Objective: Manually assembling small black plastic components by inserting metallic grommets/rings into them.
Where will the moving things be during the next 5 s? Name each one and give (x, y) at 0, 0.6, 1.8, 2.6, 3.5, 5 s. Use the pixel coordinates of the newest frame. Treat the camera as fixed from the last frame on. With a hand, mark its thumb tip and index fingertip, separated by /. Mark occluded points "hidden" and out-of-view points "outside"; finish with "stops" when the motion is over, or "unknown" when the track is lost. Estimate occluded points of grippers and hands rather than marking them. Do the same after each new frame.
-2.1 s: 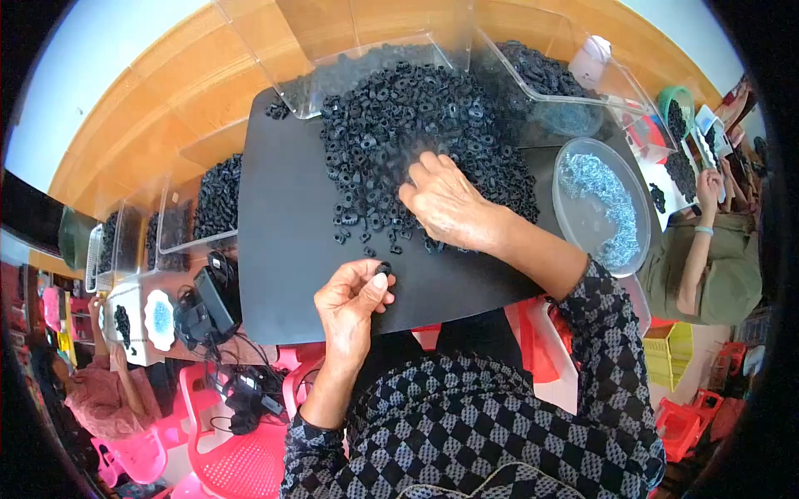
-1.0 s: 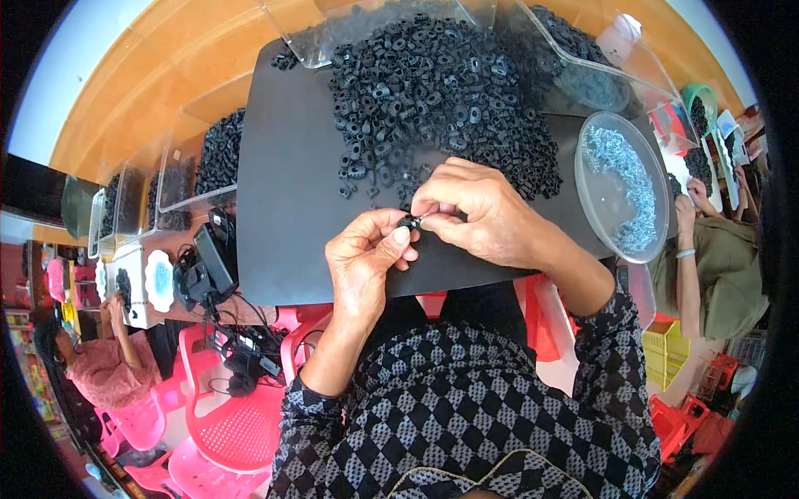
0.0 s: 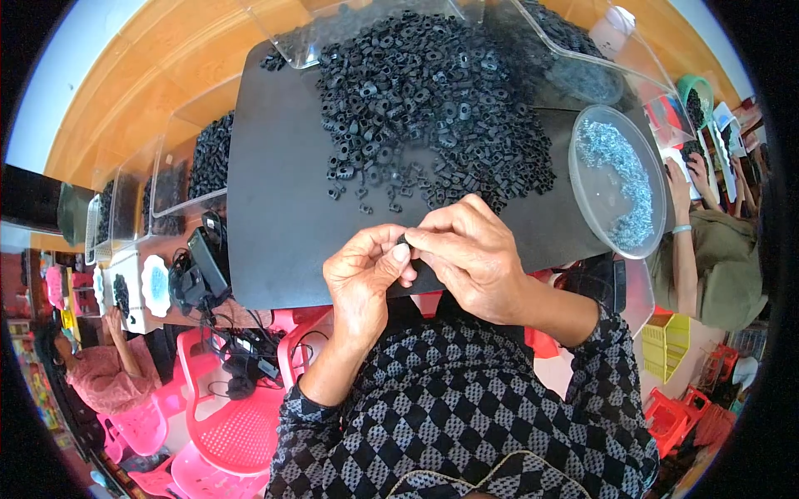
small black plastic housing: (403, 241) (373, 246) (405, 233) (423, 245) (422, 258) (428, 241)
left hand: (404, 244)/(406, 231) (370, 253)/(369, 238) (404, 240)/(395, 223) (422, 252)/(423, 236) (426, 261)/(421, 249) (429, 245)/(430, 234)
right hand: (430, 250)/(419, 237) (406, 219)/(408, 207) (425, 245)/(432, 241) (442, 241)/(449, 236) (444, 267)/(455, 262) (435, 256)/(450, 242)

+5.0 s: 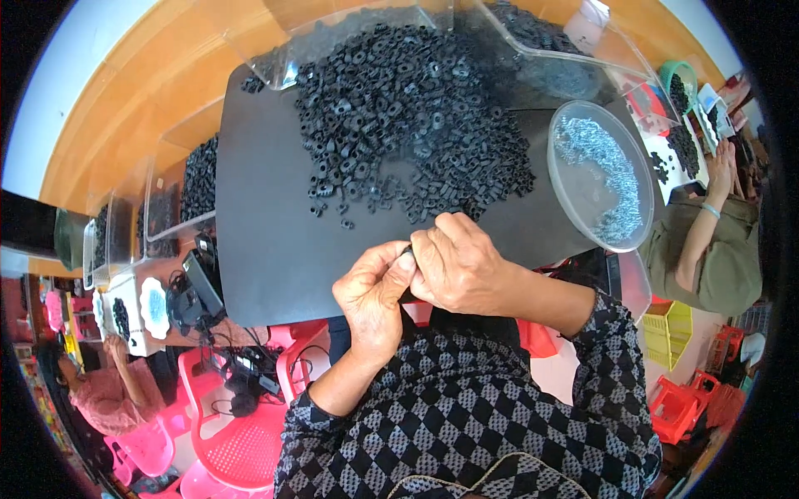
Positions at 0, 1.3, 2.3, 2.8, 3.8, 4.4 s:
left hand: (409, 255)/(411, 244) (376, 224)/(332, 156) (428, 224)/(424, 168) (406, 157)/(419, 137) (437, 238)/(451, 211) (390, 99)/(405, 63)
right hand: (417, 265)/(431, 251) (470, 203)/(489, 152) (455, 211)/(468, 155) (426, 160)/(431, 126) (492, 169)/(491, 162) (493, 156)/(495, 146)

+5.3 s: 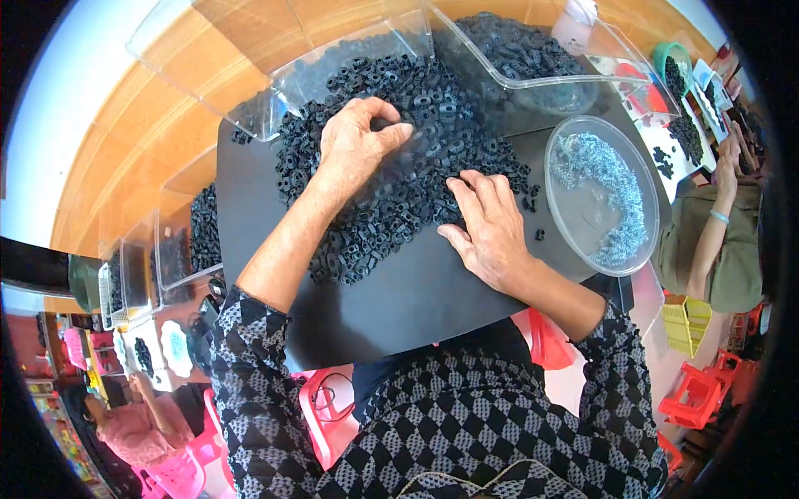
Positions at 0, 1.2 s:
pile of black plastic parts: (393, 160) (377, 158)
left hand: (405, 133)/(389, 119) (446, 280)/(450, 233)
right hand: (447, 230)/(453, 181) (460, 184)/(458, 152)

